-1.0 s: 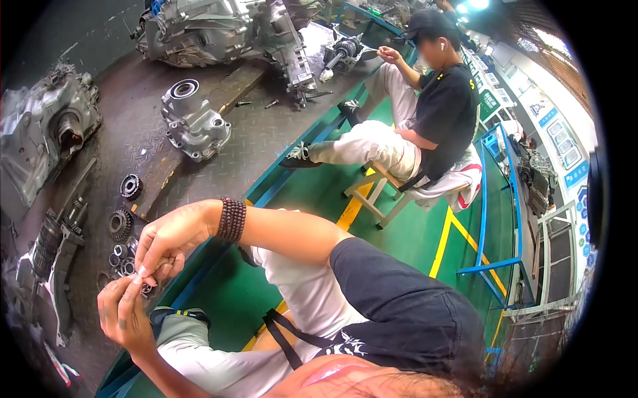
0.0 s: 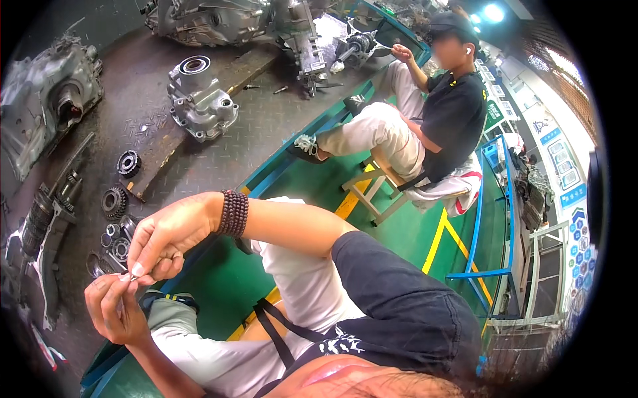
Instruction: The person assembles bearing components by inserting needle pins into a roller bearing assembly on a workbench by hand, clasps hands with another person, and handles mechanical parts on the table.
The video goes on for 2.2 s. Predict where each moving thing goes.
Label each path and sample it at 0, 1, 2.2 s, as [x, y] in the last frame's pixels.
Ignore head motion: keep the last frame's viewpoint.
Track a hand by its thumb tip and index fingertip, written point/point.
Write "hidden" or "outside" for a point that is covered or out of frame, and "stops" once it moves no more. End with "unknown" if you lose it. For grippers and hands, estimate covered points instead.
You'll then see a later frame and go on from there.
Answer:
small steel needle pin: [133, 277] [92, 249] [87, 266]
left hand: [132, 275]/[123, 276] [91, 258]/[86, 255] [86, 276]/[80, 271]
right hand: [138, 272]/[154, 286] [127, 215]/[128, 208] [171, 196]/[159, 194]

